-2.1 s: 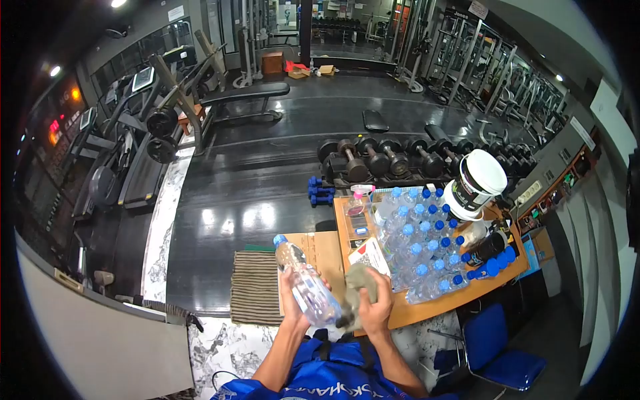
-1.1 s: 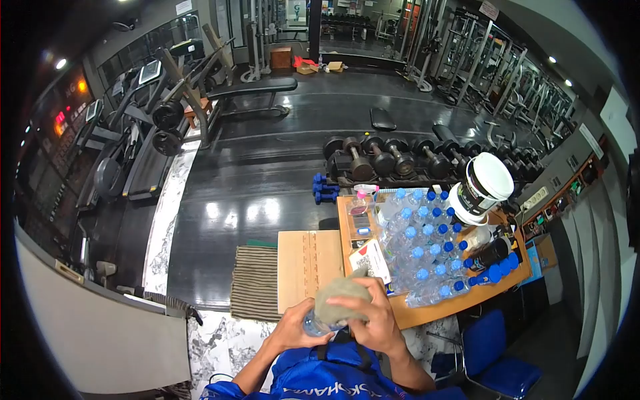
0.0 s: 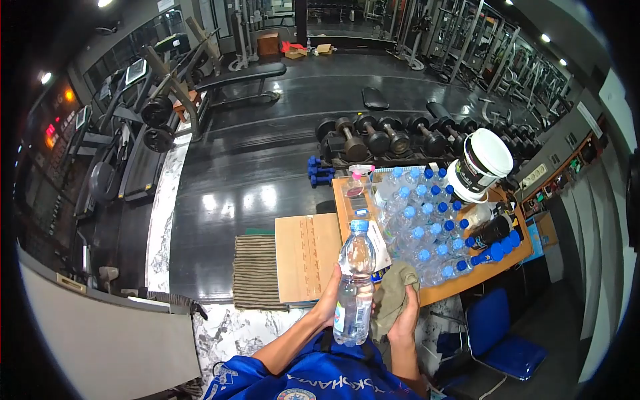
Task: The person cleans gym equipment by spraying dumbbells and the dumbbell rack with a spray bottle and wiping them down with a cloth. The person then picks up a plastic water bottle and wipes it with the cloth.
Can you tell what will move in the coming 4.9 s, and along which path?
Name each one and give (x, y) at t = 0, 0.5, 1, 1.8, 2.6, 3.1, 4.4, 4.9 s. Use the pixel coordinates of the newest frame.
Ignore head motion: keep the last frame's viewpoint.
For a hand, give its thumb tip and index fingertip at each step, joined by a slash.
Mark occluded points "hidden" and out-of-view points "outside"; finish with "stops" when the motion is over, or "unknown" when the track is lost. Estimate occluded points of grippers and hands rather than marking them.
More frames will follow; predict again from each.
olive-green cloth: (393, 295) (404, 305) (424, 380) outside hidden outside outside outside
clear water bottle with light blue cap: (355, 285) (365, 282) (398, 338) outside hidden hidden hidden hidden
left hand: (331, 263)/(371, 279) (343, 257)/(385, 280) (395, 317)/(419, 340) unknown
right hand: (406, 287)/(399, 275) (419, 295)/(414, 283) (444, 381)/(448, 369) outside unknown

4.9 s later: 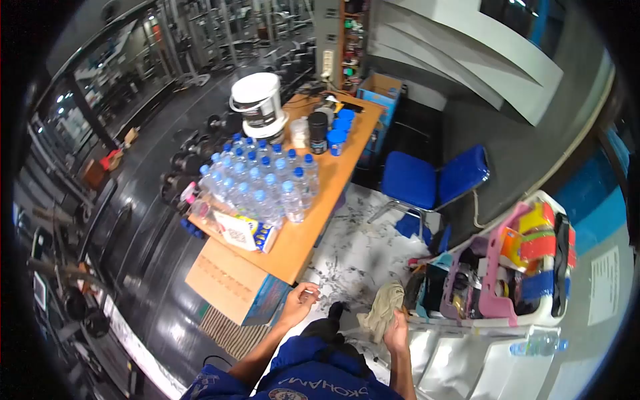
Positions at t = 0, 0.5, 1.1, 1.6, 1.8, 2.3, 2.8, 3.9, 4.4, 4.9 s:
olive-green cloth: (383, 309) (333, 250) (321, 232) (295, 235) (290, 233) (292, 230) (235, 212) (217, 234) (241, 236) (235, 262)
clear water bottle with light blue cap: (293, 204) (293, 204) (294, 211) (283, 247) (278, 242) (289, 243) (271, 254) (265, 281) (266, 281) (249, 289)
left hand: (315, 295)/(317, 288) (291, 228)/(285, 212) (292, 210)/(291, 199) (277, 237)/(274, 227) (273, 234)/(265, 216) (288, 239)/(276, 225) (263, 251)/(253, 237) (230, 262)/(231, 257) (222, 275)/(245, 262) (204, 283)/(224, 272)
right hand: (394, 309)/(387, 298) (339, 242)/(338, 235) (328, 221)/(326, 218) (294, 222)/(299, 218) (288, 221)/(292, 217) (289, 220)/(294, 214) (241, 219)/(235, 201) (225, 237)/(218, 224) (244, 232)/(237, 226) (239, 259)/(234, 251)

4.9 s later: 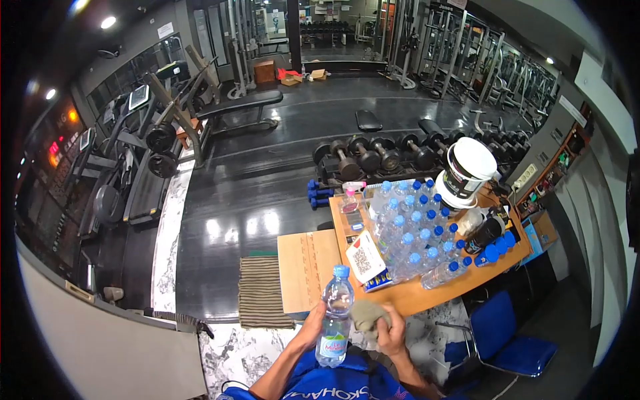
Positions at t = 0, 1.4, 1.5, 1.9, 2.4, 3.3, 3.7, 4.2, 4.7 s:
olive-green cloth: (368, 315) (368, 244) (364, 246) (368, 269) (357, 277) (369, 243) (360, 269) (347, 276) (359, 268)
clear water bottle with light blue cap: (336, 317) (353, 281) (353, 278) (342, 276) (338, 275) (348, 281) (338, 276) (335, 264) (342, 264)
left hand: (321, 298)/(342, 300) (343, 266)/(357, 268) (344, 261)/(352, 259) (328, 259)/(347, 263) (324, 258)/(340, 260) (336, 263)/(350, 266) (321, 256)/(345, 263) (311, 249)/(340, 255) (317, 252)/(343, 254)
right hand: (375, 317)/(375, 305) (382, 249)/(377, 236) (365, 257)/(373, 241) (369, 274)/(373, 255) (363, 282)/(363, 266) (372, 250)/(376, 237) (365, 276)/(365, 260) (354, 289)/(347, 272) (364, 267)/(364, 252)

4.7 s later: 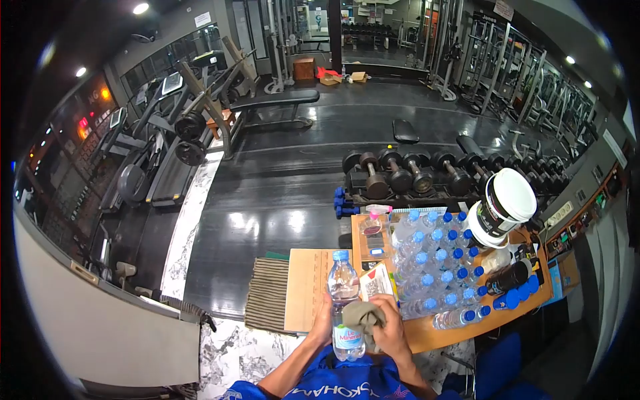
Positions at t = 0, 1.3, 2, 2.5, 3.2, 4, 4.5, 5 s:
olive-green cloth: (362, 318) (356, 324) (319, 353) (288, 358) (306, 325) (333, 293) (372, 294) (376, 311)
clear water bottle with light blue cap: (346, 306) (338, 309) (283, 309) (247, 329) (274, 313) (322, 289) (344, 296) (354, 290)
left hand: (320, 291)/(350, 292) (316, 294)/(341, 290) (262, 310)/(295, 297) (227, 332)/(258, 314) (249, 319)/(282, 301) (303, 288)/(329, 280) (327, 293)/(348, 288) (332, 280)/(362, 281)
right hand: (368, 318)/(371, 301) (348, 336)/(359, 314) (321, 361)/(315, 338) (288, 369)/(272, 343) (306, 335)/(292, 308) (342, 306)/(336, 281) (379, 303)/(378, 288) (379, 316)/(379, 302)

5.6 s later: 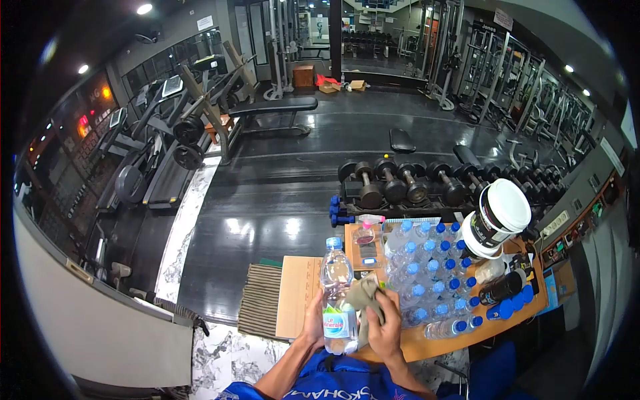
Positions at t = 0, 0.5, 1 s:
olive-green cloth: (364, 298) (341, 350) (346, 326)
clear water bottle with light blue cap: (338, 296) (327, 285) (314, 285)
left hand: (316, 286)/(347, 287) (309, 281)/(335, 282) (300, 277)/(324, 275)
right hand: (368, 310)/(371, 293) (349, 351)/(342, 341) (359, 306)/(359, 296)

